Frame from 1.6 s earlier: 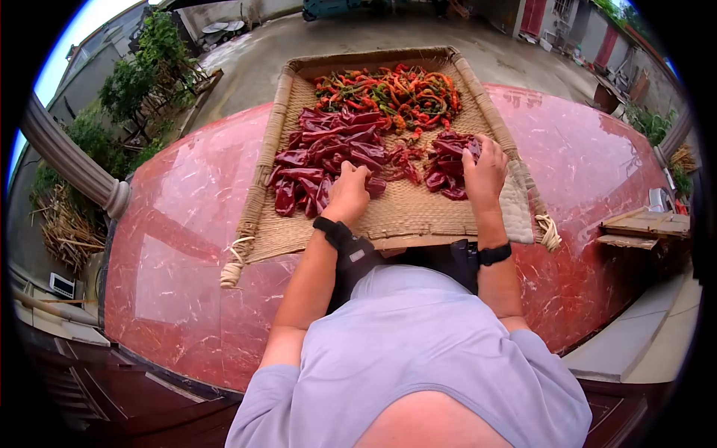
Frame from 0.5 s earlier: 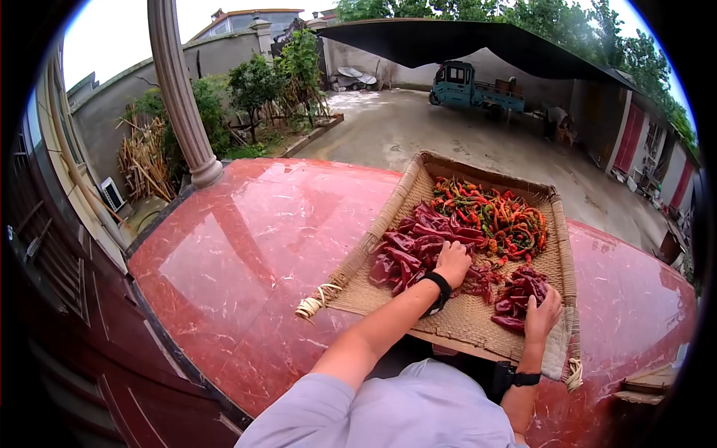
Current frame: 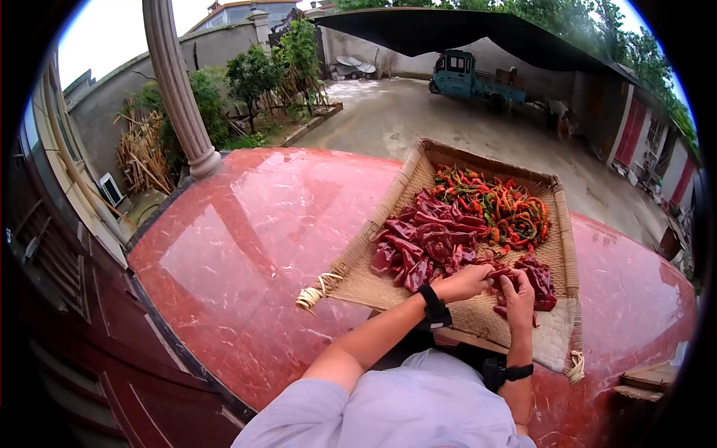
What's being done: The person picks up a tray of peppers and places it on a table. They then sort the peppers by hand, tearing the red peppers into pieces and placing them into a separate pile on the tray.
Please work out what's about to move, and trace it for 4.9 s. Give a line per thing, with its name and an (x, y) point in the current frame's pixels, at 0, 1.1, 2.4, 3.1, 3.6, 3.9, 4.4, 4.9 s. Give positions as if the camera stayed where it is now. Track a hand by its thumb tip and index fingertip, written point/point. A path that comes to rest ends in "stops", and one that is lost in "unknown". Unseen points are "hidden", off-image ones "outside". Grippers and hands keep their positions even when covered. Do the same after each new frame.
dark red dried pepper: (500, 272) (546, 278) hidden hidden hidden hidden hidden hidden
left hand: (491, 281)/(490, 278) (462, 266)/(463, 261) (454, 279)/(449, 269) (485, 293)/(486, 285) (470, 319)/(473, 308) stops
right hand: (505, 275)/(506, 270) (542, 283)/(554, 273) (532, 280)/(545, 269) (537, 279)/(550, 267) (514, 385)/(506, 391) (499, 387)/(496, 386) (486, 397)/(485, 397) (487, 389)/(490, 390)

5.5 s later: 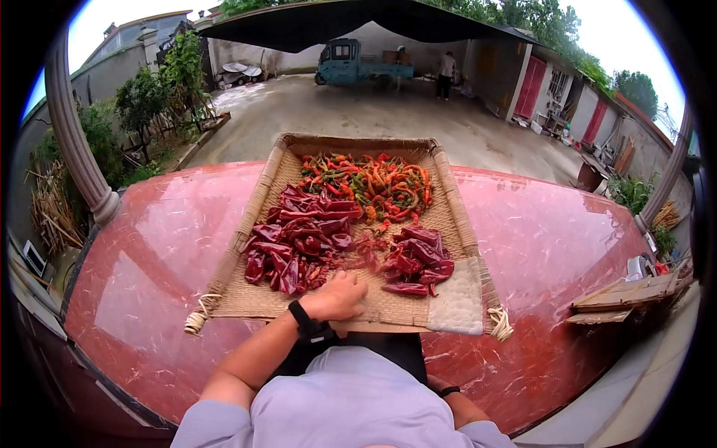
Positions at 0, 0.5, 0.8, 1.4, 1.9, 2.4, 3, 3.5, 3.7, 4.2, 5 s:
large dark red dried pepper: hidden hidden hidden (293, 259) (334, 239) (434, 236) (422, 234) stops
left hand: (359, 310)/(362, 294) (355, 315)/(357, 299) (319, 294)/(321, 278) (293, 274)/(303, 249) (339, 244)/(340, 233) (314, 285)/(323, 269) (312, 283)/(311, 274) (302, 289)/(306, 285) (292, 313)/(295, 312) (256, 351)/(263, 342) (273, 380)/(279, 379)
right hand: (419, 382)/(417, 386) (421, 375)/(422, 372) (422, 370)/(420, 364) (418, 344)/(411, 336) (364, 260)/(357, 256) (445, 248)/(456, 234) (362, 285)/(362, 273) (356, 261)/(354, 253) (398, 277)/(399, 281) (419, 353)/(415, 348) (423, 369)/(421, 358)

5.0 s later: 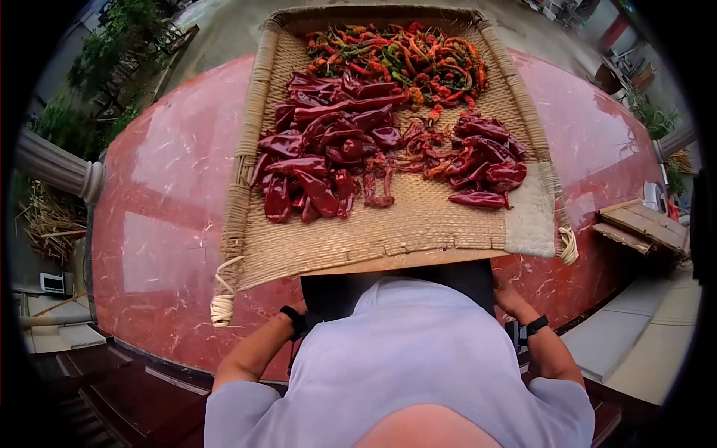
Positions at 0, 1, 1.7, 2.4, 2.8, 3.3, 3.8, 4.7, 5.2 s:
left hand: (319, 313)/(324, 309) (329, 355)/(333, 354) (320, 332)/(327, 339) (310, 276)/(315, 278) (312, 283)/(317, 284) (313, 288)/(318, 288) (315, 298)/(320, 296) (316, 295)/(317, 288) (296, 329)/(298, 321)
right hand: (483, 285)/(478, 270) (505, 325)/(505, 321) (489, 296)/(483, 292) (487, 292)/(482, 288) (485, 290)/(483, 288) (486, 281)/(485, 281) (491, 287)/(491, 289) (486, 206)/(473, 188) (403, 112)/(396, 99)

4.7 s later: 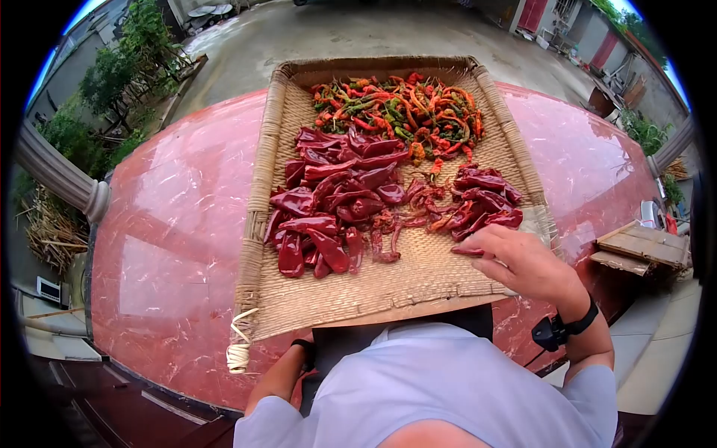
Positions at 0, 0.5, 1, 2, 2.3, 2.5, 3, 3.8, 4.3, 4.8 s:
dark red dried pepper: hidden hidden hidden (444, 207) (484, 201) (508, 197) hidden hidden hidden hidden
small red dried pepper: hidden hidden hidden hidden hidden hidden (415, 184) (437, 212) (514, 208) hidden
left hand: (319, 337)/(320, 331) (306, 372)/(307, 365) (396, 231)/(390, 212) (439, 224)/(436, 200) (409, 233)/(407, 217) (387, 211)/(397, 194) (413, 192)/(410, 174) (428, 218)/(424, 205) (394, 167)/(394, 141) (374, 166)/(375, 159)
right hand: (480, 264)/(469, 248) (405, 169)/(399, 156) (403, 190)/(406, 165) (461, 217)/(457, 204) (477, 210)/(477, 203) (504, 194)/(515, 180) (463, 216)/(468, 195) (450, 215)/(449, 205) (509, 203)/(520, 188) (496, 204)/(501, 188)

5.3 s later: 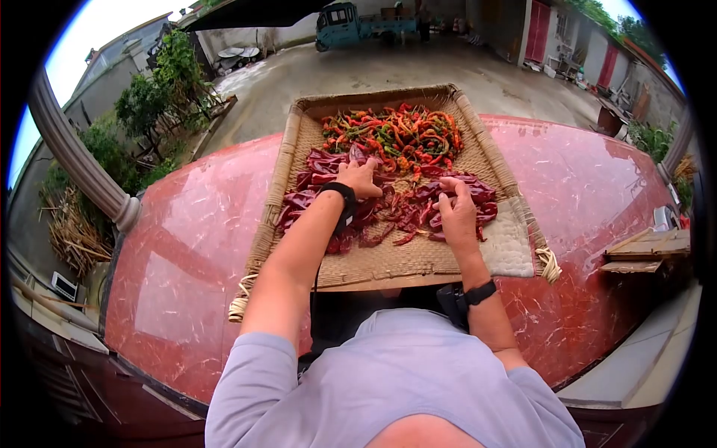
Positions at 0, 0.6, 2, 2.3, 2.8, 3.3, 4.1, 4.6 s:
dark red dried pepper: (357, 155) (375, 151) (446, 180) hidden hidden hidden hidden hidden
wrinkled red dried pepper: hidden hidden hidden hidden hidden (355, 149) (376, 190) (387, 204)
left hand: (373, 194)/(374, 170) (393, 158)/(370, 143) (396, 236)/(396, 230) (381, 221)/(383, 209) (363, 181)/(380, 161) (345, 175)/(351, 161) (383, 205)/(377, 185) (387, 209)/(375, 194)
right hand: (442, 194)/(443, 181) (414, 201)/(418, 187) (456, 185)/(460, 175) (475, 184)/(487, 172) (446, 198)/(452, 181) (440, 200)/(442, 185) (390, 203)/(388, 192) (407, 205)/(408, 204)

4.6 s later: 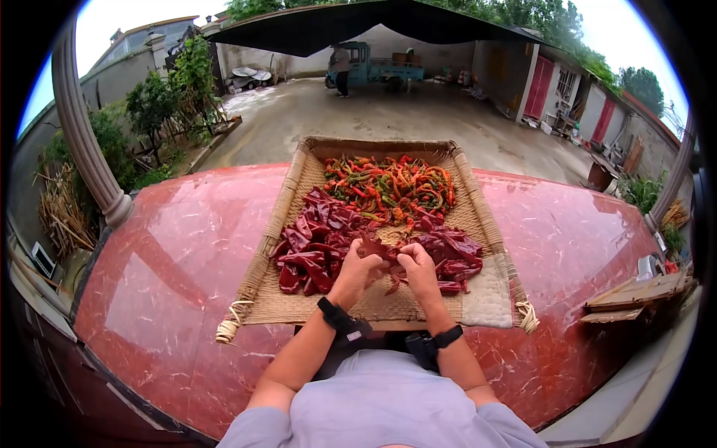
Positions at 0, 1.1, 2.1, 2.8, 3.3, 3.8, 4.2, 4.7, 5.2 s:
wrinkled red dried pepper: (381, 251) (382, 255) (395, 270) (462, 240) hidden hidden hidden hidden hidden
long dark red dried pepper: hidden hidden hidden hidden (335, 242) (382, 241) (445, 229) hidden hidden
left hand: (381, 256)/(371, 241) (386, 259)/(386, 246) (388, 262)/(392, 258) (329, 251)/(333, 234) (335, 250)/(333, 241) (369, 235)/(371, 227) (364, 243)/(370, 229) (368, 240)/(377, 225) (362, 267)/(367, 246)
right hand: (399, 254)/(400, 253) (394, 260)/(395, 252) (397, 264)/(397, 257) (464, 242)/(467, 233) (440, 249)/(441, 241) (385, 253)/(389, 235) (447, 239)/(450, 226) (418, 248)/(424, 232) (479, 243)/(484, 228)

